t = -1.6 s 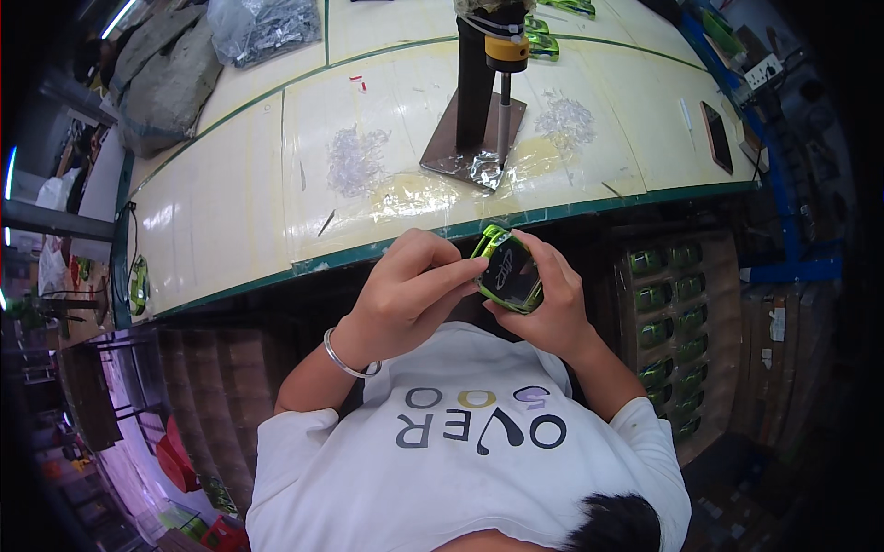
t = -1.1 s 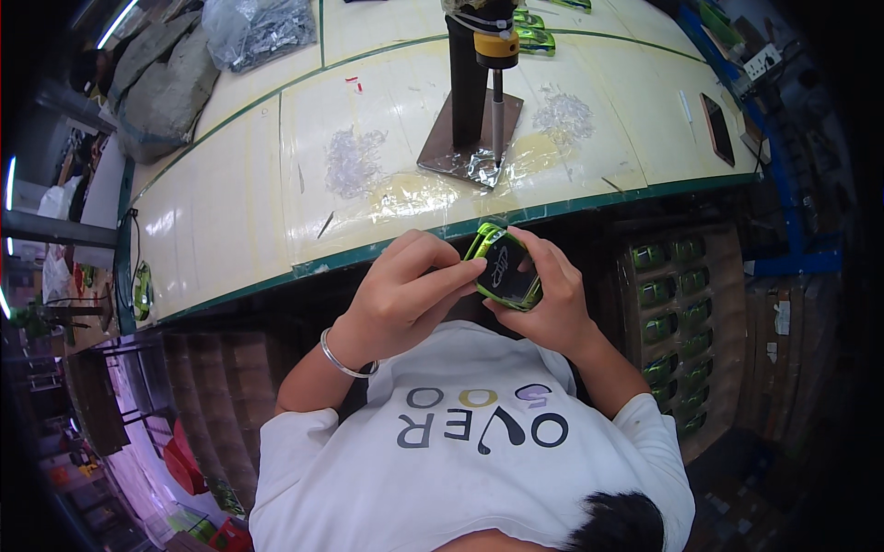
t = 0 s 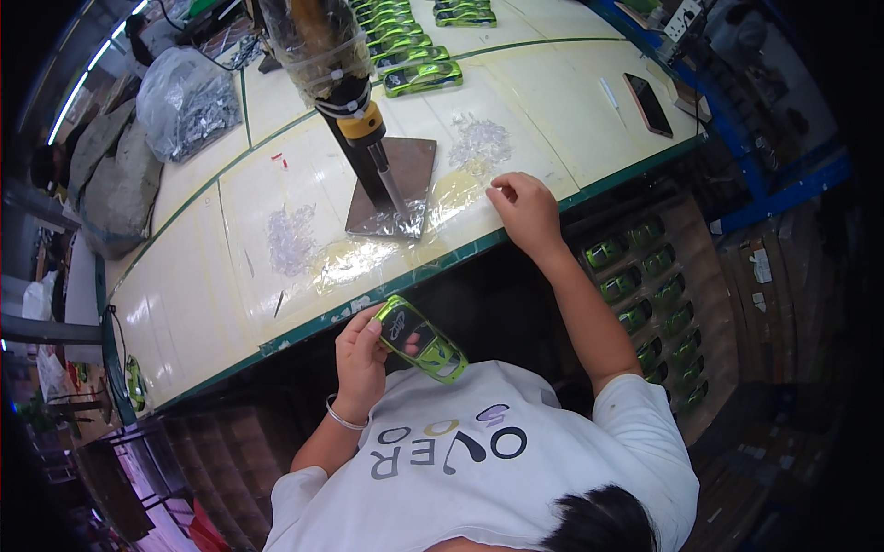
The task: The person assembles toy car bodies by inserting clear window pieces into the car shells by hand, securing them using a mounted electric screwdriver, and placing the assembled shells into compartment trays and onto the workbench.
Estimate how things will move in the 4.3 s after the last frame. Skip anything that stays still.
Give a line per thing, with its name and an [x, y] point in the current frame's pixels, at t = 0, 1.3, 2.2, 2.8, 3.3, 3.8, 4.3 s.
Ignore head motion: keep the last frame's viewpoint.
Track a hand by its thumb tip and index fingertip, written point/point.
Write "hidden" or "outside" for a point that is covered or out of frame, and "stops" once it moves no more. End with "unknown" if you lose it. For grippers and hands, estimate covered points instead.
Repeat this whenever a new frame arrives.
green toy car shell: [420, 339] [410, 343] [408, 344] [406, 344] [407, 343] [418, 343] [442, 336]
right hand: [492, 191]/[497, 185] [540, 172]/[538, 170] [518, 155]/[519, 156] [544, 157]/[539, 153] [548, 161]/[551, 159] [535, 178]/[537, 179] [470, 309]/[466, 305]

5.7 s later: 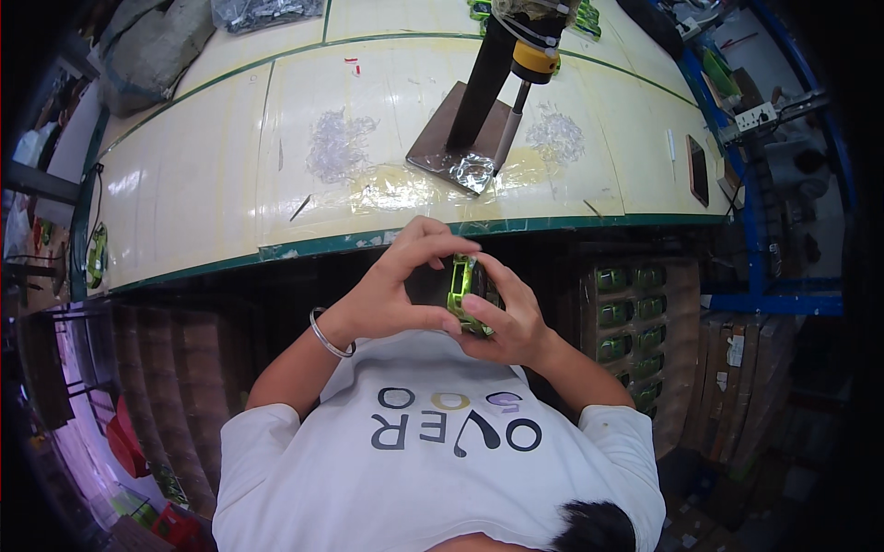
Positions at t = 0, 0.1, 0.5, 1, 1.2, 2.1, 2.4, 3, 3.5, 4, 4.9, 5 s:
green toy car shell: [470, 295] [470, 296] [507, 276] [524, 223] [525, 221] [536, 221] [535, 223] [529, 210] [540, 202] [546, 201] [545, 237] [580, 243]
left hand: [457, 325]/[466, 241] [457, 332]/[472, 252] [477, 317]/[481, 218] [501, 266]/[486, 178] [505, 265]/[489, 177] [512, 254]/[490, 176] [518, 255]/[489, 175] [501, 282]/[467, 180] [505, 313]/[471, 178] [506, 319]/[474, 178] [475, 304]/[467, 214] [451, 291]/[455, 226]
right hand: [455, 327]/[460, 298] [457, 332]/[461, 303] [531, 255]/[502, 218] [548, 203]/[503, 179] [552, 204]/[506, 177] [570, 203]/[503, 187] [570, 203]/[508, 193] [550, 190]/[507, 197] [556, 179]/[505, 183] [557, 179]/[507, 185] [551, 211]/[517, 221] [582, 212]/[546, 220]

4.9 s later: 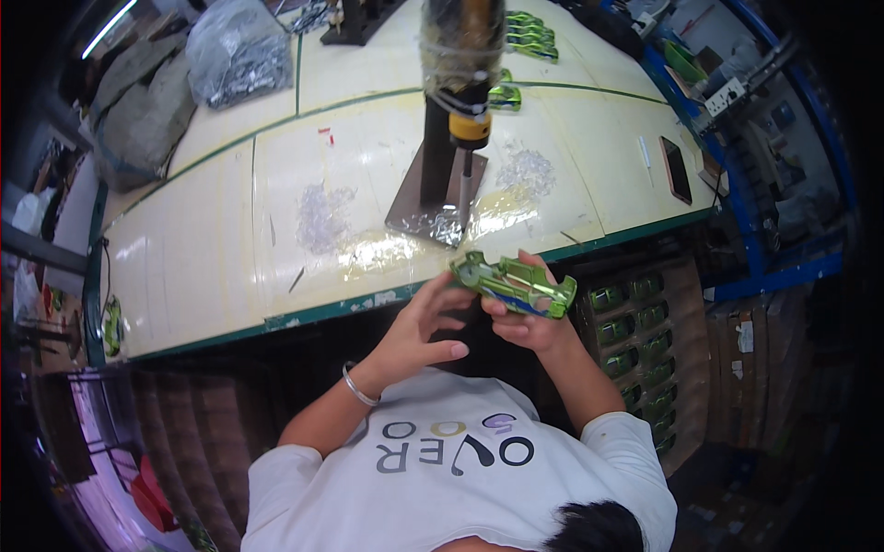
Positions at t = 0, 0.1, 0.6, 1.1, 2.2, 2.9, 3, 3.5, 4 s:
green toy car shell: [514, 284] [552, 283] [520, 113] [485, 98] [482, 86] stops
green toy car shell: hidden hidden hidden hidden outside [211, 551] [209, 548] [207, 544] [121, 435]
green toy car shell: hidden hidden hidden hidden [201, 536] [201, 536] [201, 532] [200, 530] [126, 418]
brown cardboard compartment tray: [193, 442] [193, 442] [193, 442] [193, 442] [220, 490] [221, 474] stops
left hand: [463, 352]/[448, 268] [440, 343]/[438, 281] [281, 265]/[282, 257] [290, 268]/[291, 263] [276, 476]/[263, 481] [210, 526]/[214, 538] [209, 527]/[214, 539] [211, 532]/[214, 533] [142, 417]/[140, 416]
right hand: [528, 251]/[494, 268] [558, 246]/[523, 261] [495, 131]/[490, 103] [468, 122]/[461, 91] [440, 372]/[421, 361] [398, 369]/[396, 366] [415, 356]/[416, 354] [448, 342]/[447, 341] [405, 370]/[404, 364]

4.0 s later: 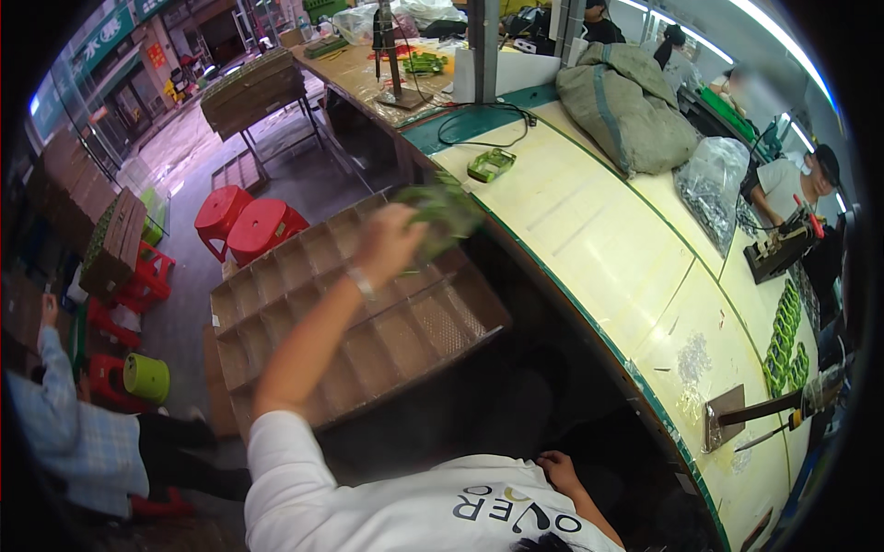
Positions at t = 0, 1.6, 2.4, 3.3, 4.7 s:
green toy car shell: [490, 166] [617, 229] [629, 230] stops
green toy car shell: [425, 210] [645, 251] stops
green toy car shell: [454, 218] [661, 279] stops
brown cardboard compartment tray: [352, 317] [352, 317] [345, 319] [246, 391] [331, 481]
left hand: [418, 226]/[413, 221] [601, 228]/[595, 224] [376, 378]/[347, 356] [279, 430]/[255, 431] [322, 477]/[315, 494]
right hand: [539, 462]/[540, 458] [541, 459]/[536, 452] [540, 459]/[537, 454] [538, 451]/[536, 446] [557, 459]/[553, 454]

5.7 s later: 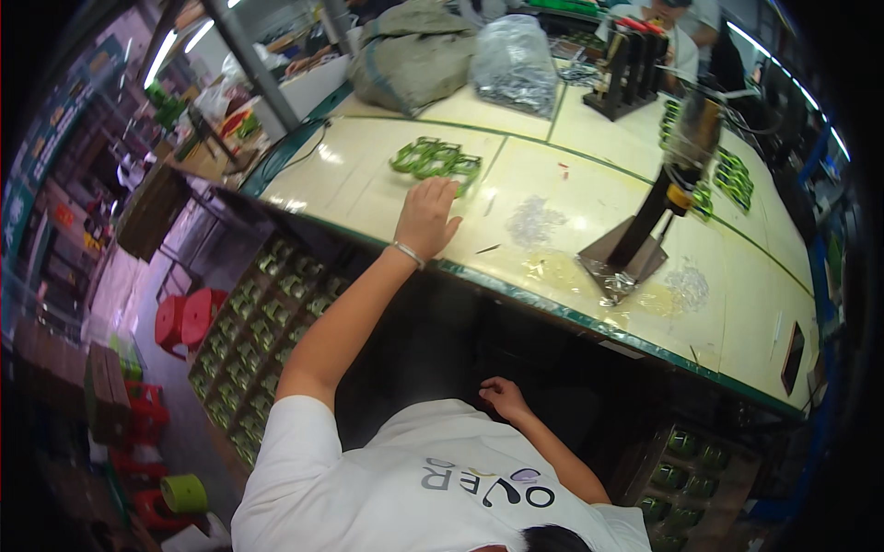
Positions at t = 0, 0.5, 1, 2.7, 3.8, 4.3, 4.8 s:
green toy car shell: [463, 174] [465, 197] [526, 375] [552, 340] stops
left hand: [452, 216]/[449, 190] [436, 223]/[436, 213] [496, 325]/[503, 312] [526, 345]/[544, 325] [525, 367]/[540, 344] [521, 363]/[536, 340] [517, 360]/[533, 339]
right hand: [480, 393]/[481, 387] [500, 393]/[502, 384] [516, 387]/[521, 351] [529, 373]/[566, 322] [540, 377]/[566, 326] stops

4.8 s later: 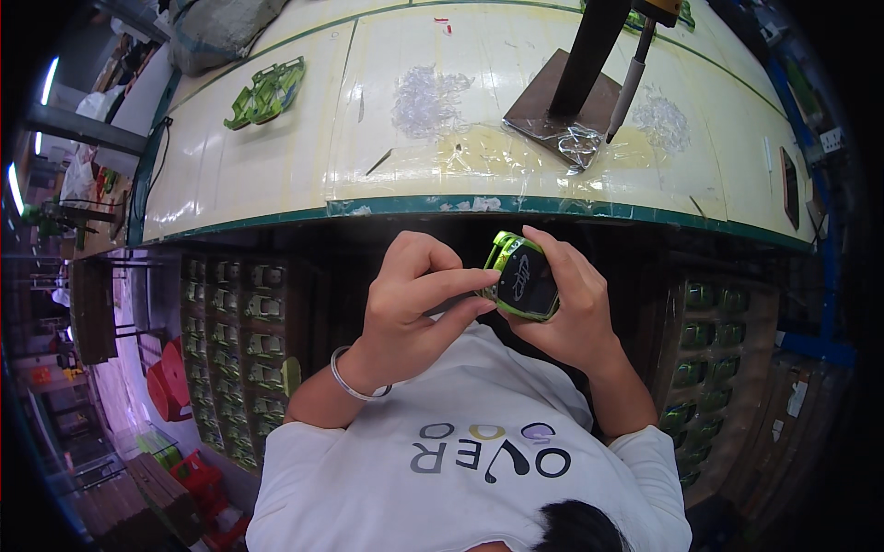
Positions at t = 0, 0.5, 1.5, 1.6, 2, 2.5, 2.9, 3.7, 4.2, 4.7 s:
green toy car shell: [522, 276] [523, 277] [514, 280] [517, 283] [513, 274] [504, 308] [502, 303] [497, 301] [523, 286] [531, 286]
left hand: [480, 307]/[490, 278] [480, 307]/[499, 280] [486, 284]/[502, 280] [491, 289]/[506, 286] [478, 266]/[507, 268] [457, 266]/[482, 274] [465, 264]/[486, 271] [464, 259]/[488, 267] [505, 244]/[522, 262] [521, 280]/[525, 286]
right hand: [517, 301]/[529, 231] [515, 303]/[531, 233] [514, 305]/[528, 243] [518, 306]/[530, 245] [507, 304]/[531, 233] [687, 178]/[687, 169] [691, 139]/[689, 142] [716, 136]/[713, 130] [718, 183]/[716, 169] [583, 263]/[576, 256]

